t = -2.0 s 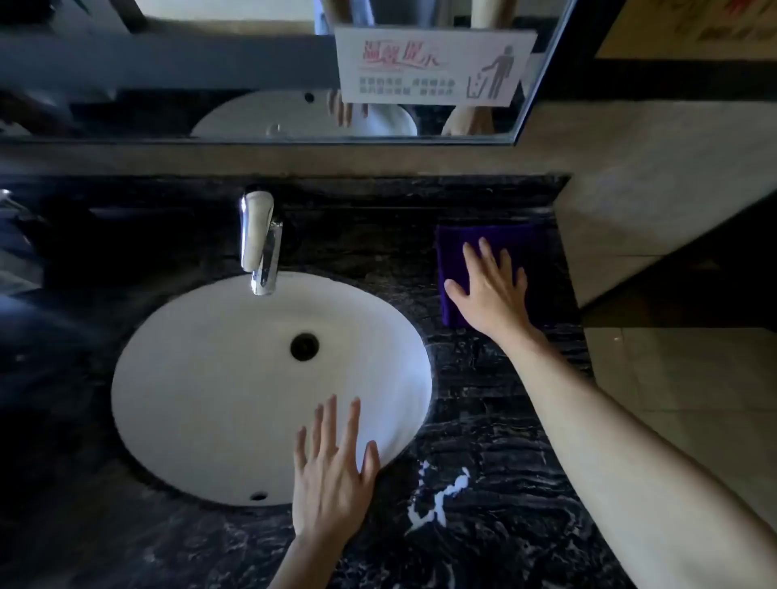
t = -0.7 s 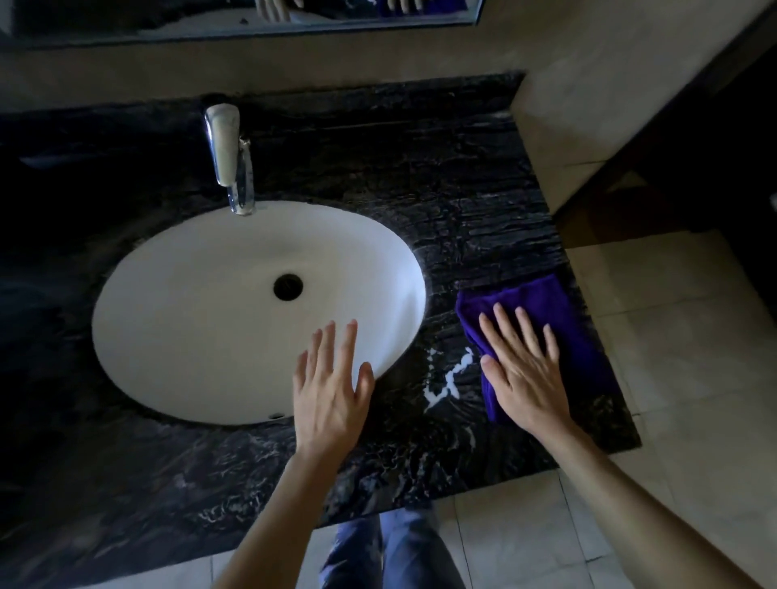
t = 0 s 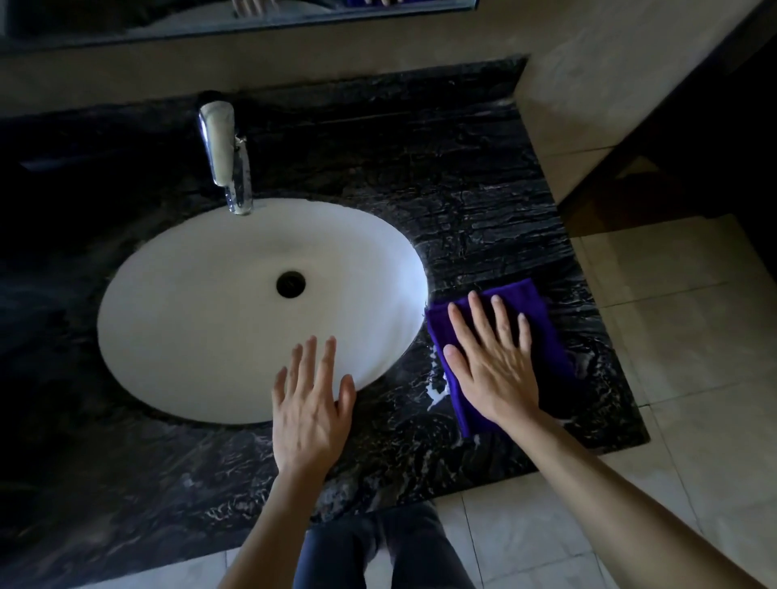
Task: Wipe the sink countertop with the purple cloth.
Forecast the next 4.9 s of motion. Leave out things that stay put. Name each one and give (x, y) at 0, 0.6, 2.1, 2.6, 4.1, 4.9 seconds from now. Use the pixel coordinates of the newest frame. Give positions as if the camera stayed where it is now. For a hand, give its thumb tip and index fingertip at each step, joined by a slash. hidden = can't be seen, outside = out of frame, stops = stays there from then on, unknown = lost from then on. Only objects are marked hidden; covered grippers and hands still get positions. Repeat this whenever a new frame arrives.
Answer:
purple cloth: (500, 355) (440, 395) (463, 411) (351, 458) (151, 465) (74, 436)
left hand: (345, 378)/(325, 342) (325, 385)/(314, 351) (211, 434)/(195, 404) (206, 436)/(196, 409) (11, 516)/(13, 487) (16, 508)/outside
right hand: (451, 349)/(458, 308) (387, 395)/(393, 351) (413, 390)/(436, 351) (302, 467)/(299, 417) (101, 525)/(66, 493) (27, 500)/outside

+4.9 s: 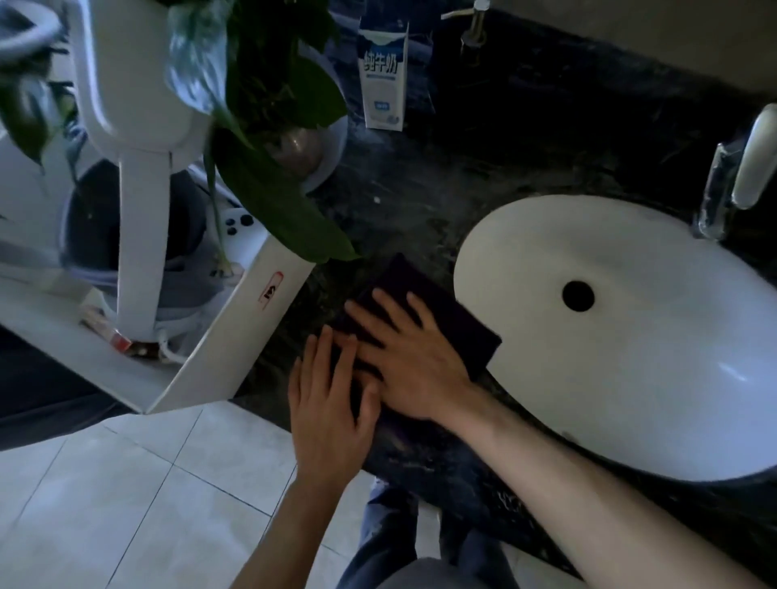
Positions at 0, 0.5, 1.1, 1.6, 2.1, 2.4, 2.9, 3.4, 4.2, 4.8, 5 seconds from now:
purple cloth: (410, 340) (418, 240) (457, 201) (526, 179) (577, 163) (536, 171) (619, 175) (629, 205) (740, 225) (756, 228) outside
left hand: (366, 378)/(347, 340) (387, 318)/(361, 281) (414, 284)/(396, 243) (454, 234)/(432, 201) (455, 239)/(430, 199) (455, 240)/(430, 200) (542, 197)/(535, 153) (573, 166)/(570, 137) stops
right hand: (360, 371)/(341, 333) (380, 259)/(377, 218) (420, 203)/(404, 174) (480, 196)/(471, 167) (554, 132)/(557, 104) (489, 148)/(500, 114) (595, 153)/(606, 126) (624, 205)/(636, 178) (727, 188)/(736, 163) (717, 202)/(719, 173) outside

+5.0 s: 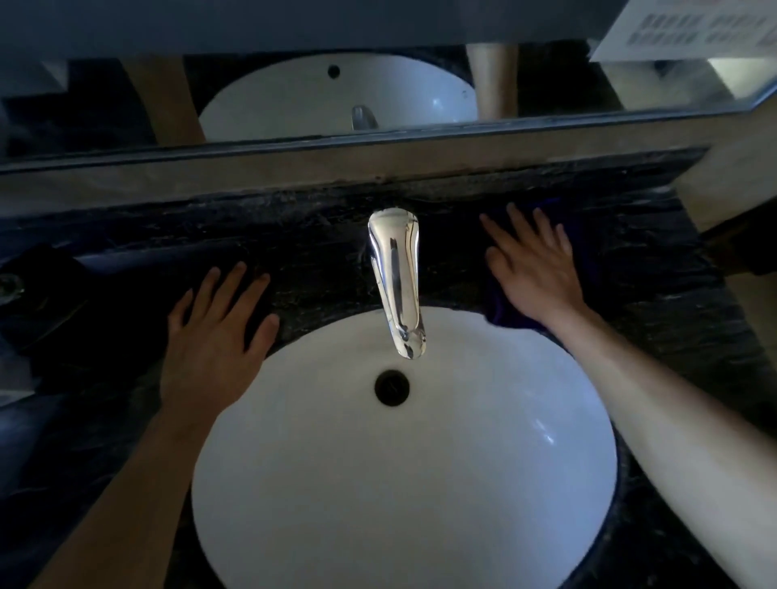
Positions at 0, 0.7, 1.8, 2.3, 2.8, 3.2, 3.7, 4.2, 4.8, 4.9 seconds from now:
purple cloth: (532, 265) (520, 283) outside outside outside outside outside (708, 557) (751, 518) (733, 503)
left hand: (268, 315)/(258, 278) (264, 313)/(256, 276) outside outside outside outside/(546, 564) outside/(546, 560) (630, 532)/(582, 488) (676, 516)/(605, 449) (682, 515)/(609, 449)
right hand: (493, 253)/(488, 220) (472, 266)/(466, 231) outside outside (637, 574)/(648, 513) outside/(652, 575) outside (631, 550)/(619, 490) (677, 518)/(676, 457) (661, 513)/(653, 449)

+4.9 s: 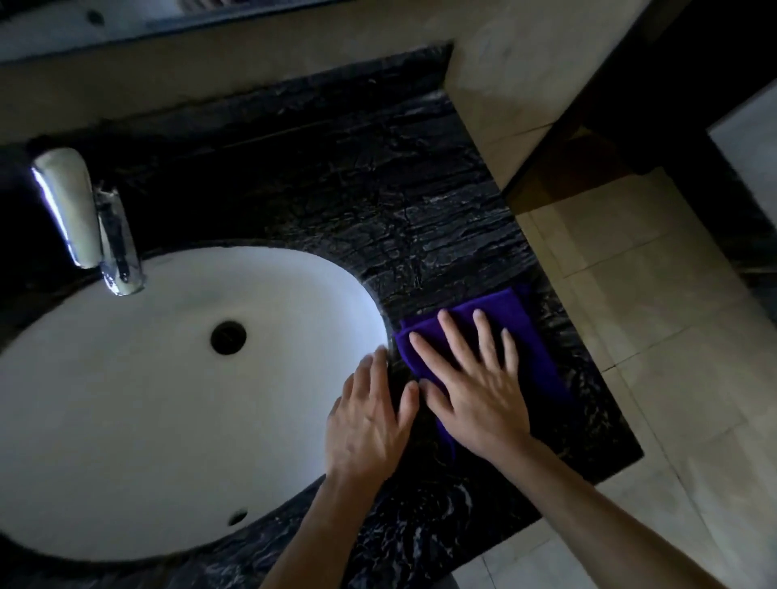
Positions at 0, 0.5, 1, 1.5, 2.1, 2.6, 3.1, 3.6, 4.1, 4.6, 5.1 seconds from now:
purple cloth: (478, 364) (420, 206) (548, 361) (468, 251) (338, 208) (392, 158) (369, 171) (336, 188) (495, 274) (425, 260) (519, 288)
left hand: (415, 381)/(381, 343) (406, 325)/(363, 297) (417, 328)/(365, 295) (425, 330)/(364, 295) (424, 330)/(366, 293) (425, 330)/(368, 292) (418, 328)/(365, 295) (415, 326)/(365, 295) (416, 325)/(369, 295) (422, 323)/(366, 281) (417, 326)/(369, 286)
right hand: (427, 387)/(418, 336) (370, 220)/(359, 181) (499, 363)/(503, 321) (409, 265)/(406, 221) (287, 239)/(262, 204) (350, 166)/(330, 133) (312, 187)/(302, 146) (288, 213)/(267, 182) (450, 299)/(439, 258) (385, 288)/(358, 252) (485, 292)/(483, 251)

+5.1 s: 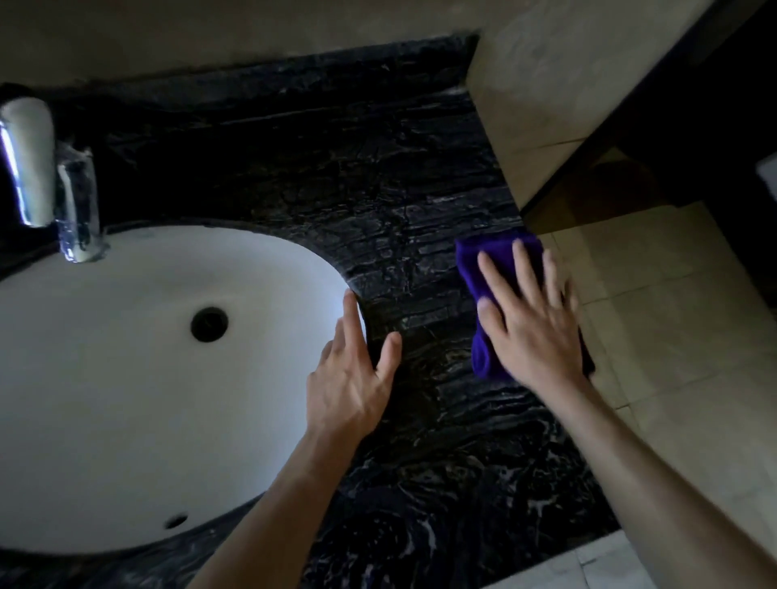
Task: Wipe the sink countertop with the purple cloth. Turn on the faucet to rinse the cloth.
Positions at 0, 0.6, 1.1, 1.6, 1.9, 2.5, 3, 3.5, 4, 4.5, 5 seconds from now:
purple cloth: (522, 306) (480, 328) (443, 515) (428, 309) (430, 280) (427, 274) (427, 274) (428, 277) (345, 288) (144, 318) (110, 302)
chrome faucet lever handle: (28, 158) (28, 158) (28, 158) (28, 158) (28, 158) (35, 155) (23, 135) (28, 150) (33, 146) stops
left hand: (398, 335)/(353, 285) (399, 337)/(353, 289) (311, 431)/(287, 384) (324, 428)/(295, 378) (325, 426)/(295, 376) (5, 195)/(51, 212) (12, 172)/(35, 192) (2, 218)/(37, 227) (137, 382)/(159, 376) (87, 301)/(124, 291) (35, 274)/(49, 267)
right hand: (483, 306)/(486, 262) (416, 331)/(413, 281) (363, 545)/(359, 477) (372, 312)/(371, 261) (374, 282)/(379, 233) (372, 277)/(380, 226) (373, 276)/(380, 227) (367, 283)/(422, 236) (330, 321)/(330, 286) (157, 285)/(163, 276) (181, 272)/(185, 255)

